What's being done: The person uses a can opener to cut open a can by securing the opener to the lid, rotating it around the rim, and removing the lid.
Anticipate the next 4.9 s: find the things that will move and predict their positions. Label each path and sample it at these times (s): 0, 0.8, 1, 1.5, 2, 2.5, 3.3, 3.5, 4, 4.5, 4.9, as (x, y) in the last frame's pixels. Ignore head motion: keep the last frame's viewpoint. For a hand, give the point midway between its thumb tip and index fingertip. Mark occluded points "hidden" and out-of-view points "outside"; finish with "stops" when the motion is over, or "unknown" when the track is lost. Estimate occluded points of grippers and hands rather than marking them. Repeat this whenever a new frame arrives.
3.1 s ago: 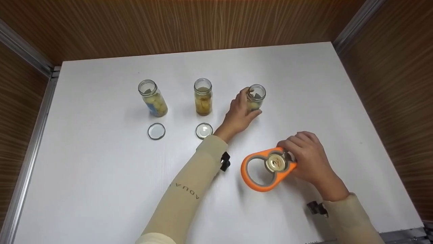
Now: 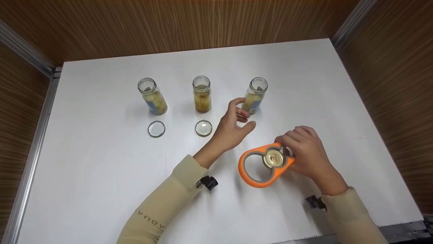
gold metal jar lid: (273, 159) (274, 159) (274, 158) (273, 159) (269, 160) (254, 158) (250, 138) (252, 132) (253, 125) stops
left hand: (254, 109) (275, 151) (273, 152) (278, 153) (274, 155) (267, 163) (258, 135) (260, 131) (261, 125) stops

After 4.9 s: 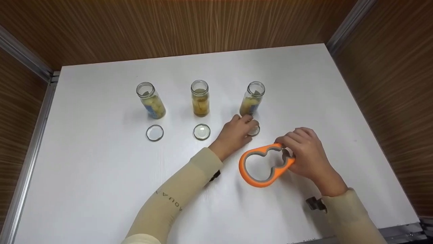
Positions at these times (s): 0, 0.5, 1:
orange and gray jar opener: (268, 164) (282, 140) (292, 116)
left hand: (258, 130) (246, 137) (235, 149)
right hand: (287, 145) (292, 136) (298, 128)

